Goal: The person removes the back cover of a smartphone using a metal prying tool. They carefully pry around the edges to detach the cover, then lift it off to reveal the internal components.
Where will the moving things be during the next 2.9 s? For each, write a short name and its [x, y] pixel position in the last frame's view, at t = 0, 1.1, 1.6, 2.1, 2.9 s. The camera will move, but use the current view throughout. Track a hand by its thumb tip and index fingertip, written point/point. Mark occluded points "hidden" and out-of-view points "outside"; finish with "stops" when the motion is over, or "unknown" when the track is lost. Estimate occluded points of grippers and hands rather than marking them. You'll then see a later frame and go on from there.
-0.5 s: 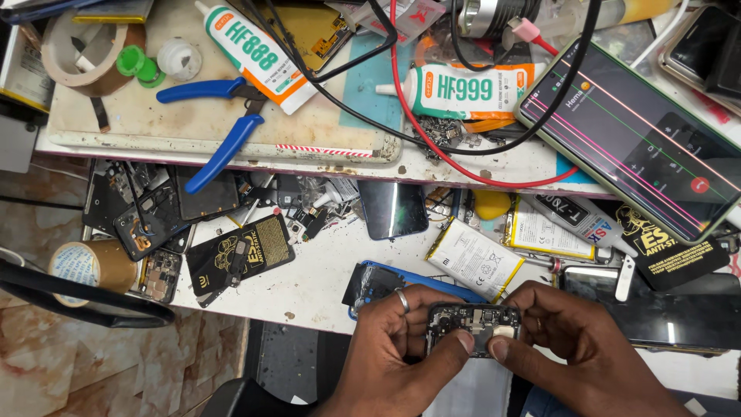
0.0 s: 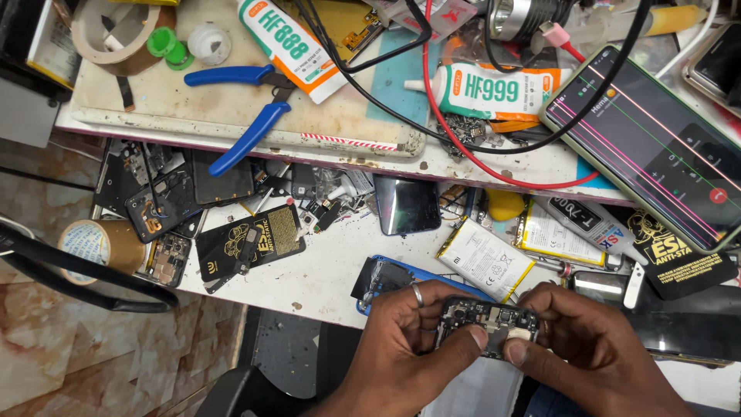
opened smartphone with exposed internals: [478, 368] [384, 299] [377, 298] [365, 288] [380, 294]
left hand: [480, 338]/[486, 306] [393, 247]/[395, 232] [376, 242]/[388, 238] [355, 237]/[372, 232] [373, 244]/[393, 240]
right hand: [513, 350]/[508, 321] [558, 268]/[546, 274] [525, 264]/[529, 269] [515, 276]/[510, 267] [477, 332]/[470, 308]

